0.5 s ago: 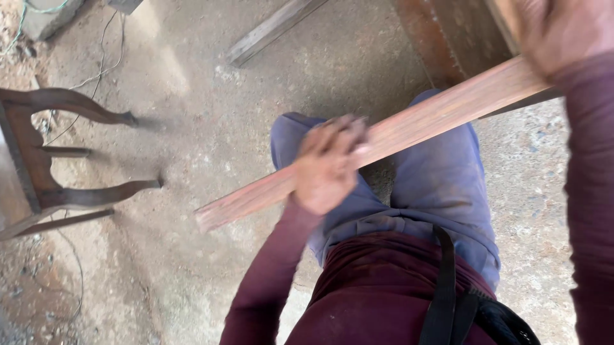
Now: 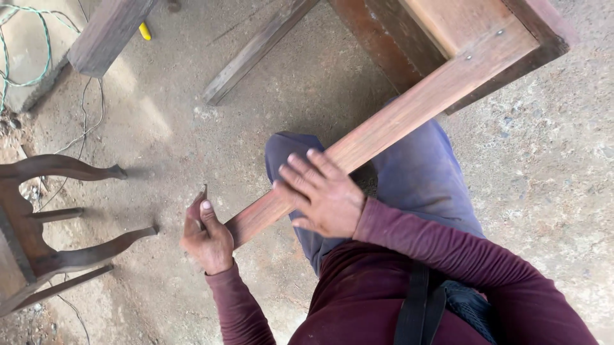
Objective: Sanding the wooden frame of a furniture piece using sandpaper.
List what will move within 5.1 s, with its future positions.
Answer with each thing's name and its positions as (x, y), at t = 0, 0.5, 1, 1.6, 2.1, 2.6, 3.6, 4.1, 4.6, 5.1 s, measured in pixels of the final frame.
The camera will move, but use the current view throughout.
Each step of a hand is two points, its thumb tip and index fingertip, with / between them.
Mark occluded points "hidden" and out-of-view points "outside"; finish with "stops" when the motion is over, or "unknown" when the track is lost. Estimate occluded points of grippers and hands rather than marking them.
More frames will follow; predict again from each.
wooden table frame: (432, 86) (446, 80) (446, 80) (446, 80) (446, 80) (446, 80) (446, 80) (458, 87) (463, 85) (465, 87)
reddish-brown sandpaper: (203, 196) (295, 138) (326, 109) (325, 113) (334, 110) (361, 131) (369, 151) (365, 184) (391, 168) (391, 176)
left hand: (207, 199)/(206, 193) (294, 145)/(299, 130) (336, 141)/(325, 107) (357, 142)/(301, 86) (360, 148)/(313, 90) (338, 158)/(349, 98) (357, 162)/(357, 146) (352, 196)/(371, 160) (374, 180)/(396, 156) (379, 184)/(401, 161)
right hand: (293, 224)/(282, 178) (319, 154)/(316, 120) (339, 127)/(328, 83) (343, 122)/(329, 94) (338, 134)/(334, 91) (361, 129)/(348, 116) (398, 150)/(396, 161) (458, 108)/(437, 112) (480, 84)/(445, 73) (481, 86)/(448, 76)

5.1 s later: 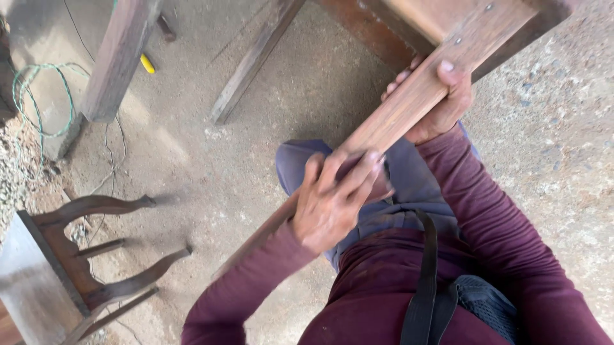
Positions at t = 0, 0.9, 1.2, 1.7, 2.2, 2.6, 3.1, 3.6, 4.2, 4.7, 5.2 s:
wooden table frame: (427, 72) (425, 70) (414, 74) (413, 73) (406, 80) (393, 90) (384, 108) (399, 107) (459, 40) (412, 20) outside
reddish-brown sandpaper: (370, 179) (355, 194) (385, 164) (367, 183) (359, 190) (390, 144) (309, 216) (295, 231) (389, 166) (416, 126) (442, 104)
left hand: (360, 189)/(376, 163) (351, 206)/(364, 179) (373, 182)/(384, 156) (359, 195)/(370, 169) (351, 203)/(358, 178) (376, 170)/(384, 140) (308, 229)/(307, 205) (309, 240)/(299, 221) (390, 178)/(396, 145) (423, 143)/(429, 113) (450, 124)/(465, 97)
right hand: (447, 65)/(414, 59) (446, 67)/(413, 63) (443, 65)/(411, 61) (443, 65)/(410, 61) (442, 64)/(408, 60) (439, 62)/(407, 60) (441, 65)/(406, 65) (460, 63)/(419, 66) (492, 76)/(419, 61) (397, 89)/(408, 77) (461, 86)/(418, 75)

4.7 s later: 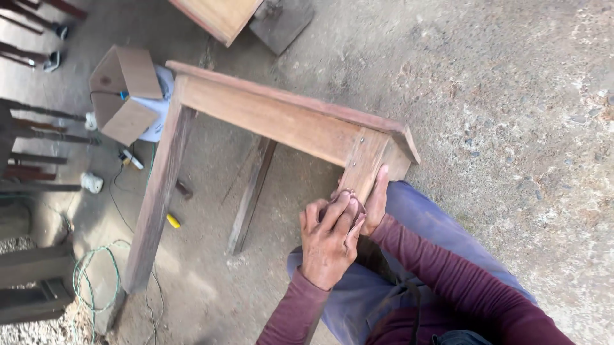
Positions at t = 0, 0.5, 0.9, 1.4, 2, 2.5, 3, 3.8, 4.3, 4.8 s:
wooden table frame: (321, 144) (341, 128) (337, 123) (332, 130) (324, 133) (329, 131) (327, 133) (316, 180) (316, 180) (316, 149)
reddish-brown sandpaper: (351, 207) (367, 187) (358, 195) (348, 205) (335, 217) (336, 222) (345, 198) (383, 223) (411, 172) (399, 183)
left hand: (361, 218)/(357, 196) (377, 200)/(380, 180) (380, 195)/(383, 163) (368, 197)/(373, 180) (342, 214)/(345, 200) (338, 226)/(344, 211) (365, 212)/(364, 187) (389, 247)/(383, 221) (340, 150)/(337, 135) (363, 98)/(356, 95)
right hand: (352, 174)/(353, 166) (393, 165)/(356, 166) (376, 186)/(366, 169) (386, 167)/(355, 167) (405, 162)/(360, 159) (406, 161)/(359, 161) (400, 162)/(359, 162) (384, 257)/(386, 209) (415, 177)/(416, 160) (391, 195)/(402, 173)

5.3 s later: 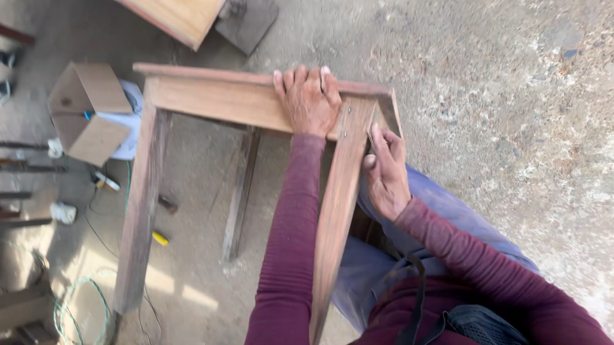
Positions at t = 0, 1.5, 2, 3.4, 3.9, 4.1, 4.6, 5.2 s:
wooden table frame: (273, 110) (221, 155) (274, 144) (387, 204) stops
reddish-brown sandpaper: (371, 142) (414, 148) (441, 201) hidden hidden hidden hidden hidden
left hand: (329, 73)/(323, 78) (316, 84)/(308, 84) (334, 77)/(318, 70) (390, 178)/(371, 142) (394, 186)/(375, 147) (399, 189)/(381, 150) (398, 193)/(384, 168) (407, 199)/(399, 179)
right hand: (373, 160)/(375, 134) (393, 152)/(428, 107) (442, 177)/(431, 170) (383, 177)/(376, 174) (391, 207)/(379, 190) (393, 183)/(383, 188) (371, 215)/(370, 193) (369, 218)/(360, 210)

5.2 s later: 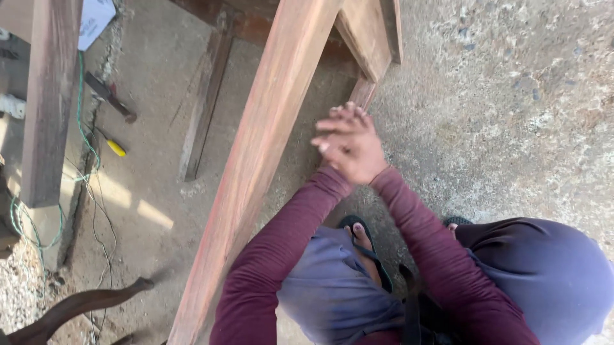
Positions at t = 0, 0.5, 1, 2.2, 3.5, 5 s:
left hand: (376, 143)/(369, 119) (363, 119)/(352, 83) (366, 91)/(360, 71) (320, 91)/(323, 84) (393, 118)/(386, 107) (327, 52)/(280, 9)
right hand: (323, 156)/(316, 147) (336, 141)/(364, 111) (341, 150)/(371, 94) (328, 166)/(329, 113) (401, 94)/(373, 109) (351, 150)/(366, 119)

